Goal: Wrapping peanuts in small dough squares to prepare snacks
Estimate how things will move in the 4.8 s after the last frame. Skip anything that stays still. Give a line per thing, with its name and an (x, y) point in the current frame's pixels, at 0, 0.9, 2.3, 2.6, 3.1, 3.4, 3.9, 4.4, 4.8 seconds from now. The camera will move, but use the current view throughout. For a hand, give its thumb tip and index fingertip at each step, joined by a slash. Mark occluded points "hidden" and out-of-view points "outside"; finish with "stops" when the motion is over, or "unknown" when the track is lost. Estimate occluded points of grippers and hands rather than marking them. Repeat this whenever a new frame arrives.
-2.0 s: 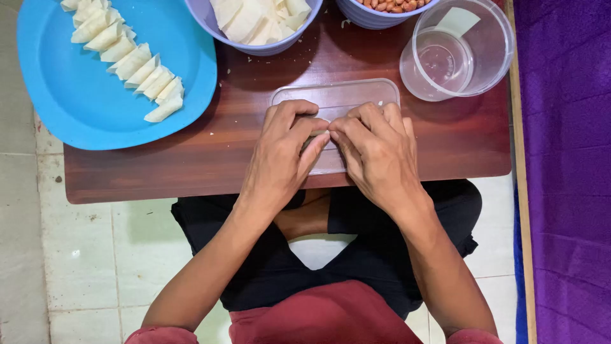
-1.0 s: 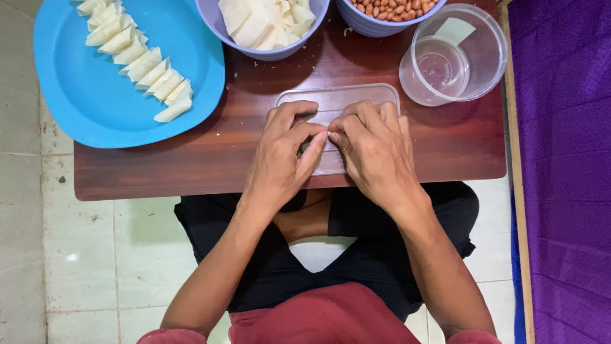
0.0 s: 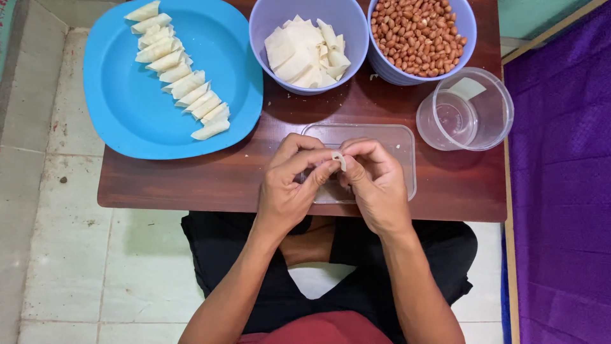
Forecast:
rolled dough wrapper: (339, 161) (330, 163) (327, 159) (330, 154) (340, 159) (338, 157) (339, 156) (320, 163) (215, 145)
left hand: (337, 163)/(338, 151) (343, 172)/(325, 156) (335, 170)/(333, 162) (333, 170)/(331, 164) (338, 170)/(336, 160) (337, 162)/(337, 160) (333, 167)/(333, 158) (301, 167)/(305, 160) (193, 150)/(198, 144)
right hand: (345, 156)/(342, 154) (341, 168)/(329, 168) (339, 175)/(339, 168) (338, 169)/(343, 153) (351, 162)/(352, 149) (352, 165)/(349, 155) (347, 162)/(349, 147) (319, 168)/(322, 151) (211, 148)/(193, 145)

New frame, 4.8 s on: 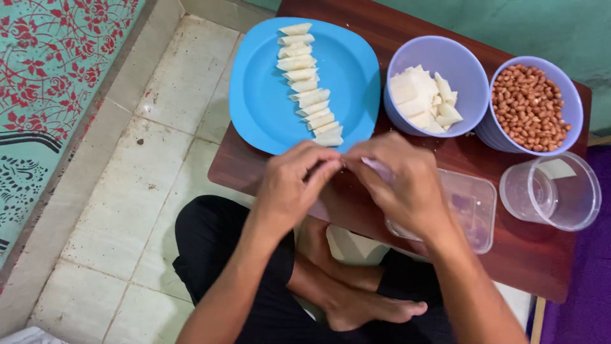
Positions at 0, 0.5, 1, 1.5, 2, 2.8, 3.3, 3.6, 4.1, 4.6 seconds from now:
rolled dough wrapper: (343, 160) (309, 85) (307, 80) stops
flat dough square: hidden hidden hidden hidden hidden (487, 117) (475, 188) (467, 207) (462, 209) (455, 212)
left hand: (339, 161)/(344, 157) (302, 90)/(303, 89) (300, 89)/(297, 88) (325, 72)/(324, 73) (425, 108)/(433, 98) (488, 101)/(519, 89) (489, 179)/(496, 169) (467, 206)/(472, 201) (465, 212)/(466, 207) (458, 202)/(461, 203)
right hand: (354, 163)/(345, 158) (318, 82)/(308, 78) (319, 84)/(312, 72) (390, 97)/(382, 89) (475, 127)/(478, 109) (521, 133)/(521, 114) (474, 189)/(484, 165) (464, 209)/(468, 201) (462, 210)/(486, 188) (472, 207)/(459, 207)

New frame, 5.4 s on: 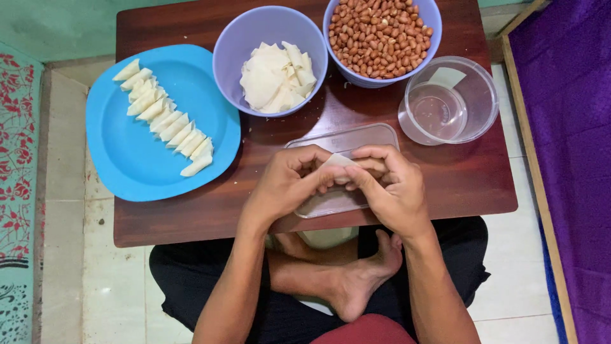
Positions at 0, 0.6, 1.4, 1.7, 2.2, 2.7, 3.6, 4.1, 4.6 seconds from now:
flat dough square: (337, 164) (338, 167) (335, 170) (336, 170) (339, 176) (342, 169) (323, 169) (330, 173) (332, 166)
left hand: (343, 171)/(345, 164) (338, 162)/(343, 157) (331, 158)/(338, 159) (332, 162)/(335, 162) (342, 168)/(338, 169) (336, 164)/(332, 173) (340, 169)/(336, 159) (338, 165)/(337, 161) (323, 157)/(334, 152)
right hand: (352, 170)/(354, 154) (346, 165)/(344, 153) (349, 163)/(345, 159) (336, 169)/(337, 164) (345, 164)/(338, 170) (345, 165)/(345, 164) (340, 169)/(338, 173) (343, 167)/(339, 165) (351, 163)/(348, 149)

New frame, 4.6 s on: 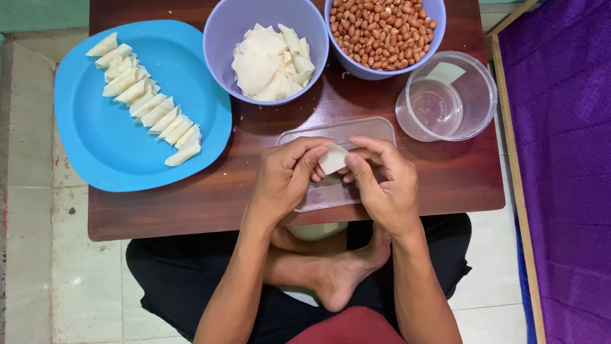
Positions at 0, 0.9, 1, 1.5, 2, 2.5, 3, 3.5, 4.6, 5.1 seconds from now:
flat dough square: (332, 159) (334, 155) (330, 160) (339, 160) (340, 169) (339, 172) (330, 175) (344, 165) (332, 164) (340, 145)
left hand: (324, 148)/(335, 143) (339, 160)/(330, 176) (344, 162)/(334, 157) (332, 155)/(335, 155) (341, 162)/(330, 160) (345, 165)/(342, 157) (337, 158)/(334, 154) (335, 160)/(330, 160) (338, 155)/(322, 170) (312, 140)/(307, 169)
right hand: (351, 155)/(349, 141) (351, 154)/(348, 155) (346, 159)/(344, 159) (349, 157)/(349, 153) (353, 151)/(353, 149) (350, 159)/(353, 155) (339, 164)/(339, 161) (355, 150)/(352, 150) (348, 160)/(350, 143) (360, 145)/(356, 138)

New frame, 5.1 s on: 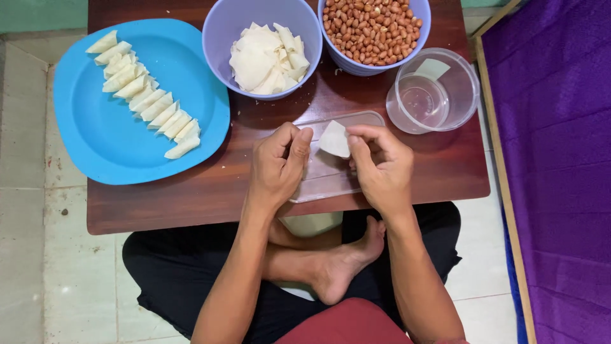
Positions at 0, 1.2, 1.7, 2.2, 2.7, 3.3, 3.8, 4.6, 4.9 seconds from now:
flat dough square: (334, 140) (332, 156) stops
left hand: (309, 130)/(304, 159) (339, 124)/(329, 151) (331, 4)/outside outside (335, 0)/outside (328, 5)/outside (331, 9)/(348, 4) (333, 12)/(348, 11) (336, 11)/(348, 8)
right hand: (353, 137)/(350, 131) (383, 114)/(378, 107) (349, 30)/(347, 5) (347, 36)/(351, 16) (367, 7)/outside (387, 22)/(377, 15) (390, 17)/(384, 16) (364, 37)/(359, 28) (375, 24)/(372, 24)

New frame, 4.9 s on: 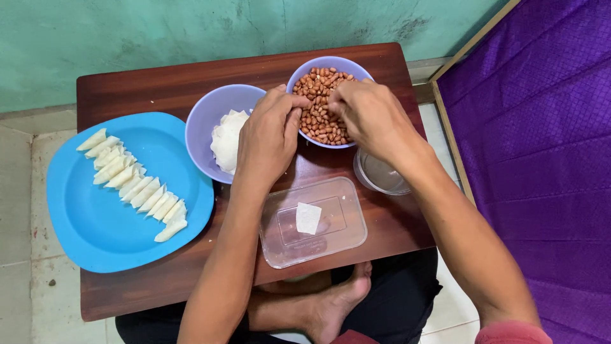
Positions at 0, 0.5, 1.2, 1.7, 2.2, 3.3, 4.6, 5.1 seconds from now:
peanut: hidden hidden (335, 143) (324, 224) (311, 233) hidden hidden hidden
left hand: (298, 110)/(308, 106) (300, 112)/(308, 106) (306, 109)/(307, 104) (310, 219)/(316, 210) (306, 235)/(305, 233) (308, 232)/(308, 228) (305, 232)/(304, 229) (301, 232)/(300, 228)
right hand: (334, 108)/(331, 108) (320, 121)/(317, 118) (336, 142)/(333, 140) (329, 226)/(324, 222) (318, 236)/(313, 230) (315, 229)/(313, 228) (311, 237)/(308, 233) (308, 233)/(305, 230)

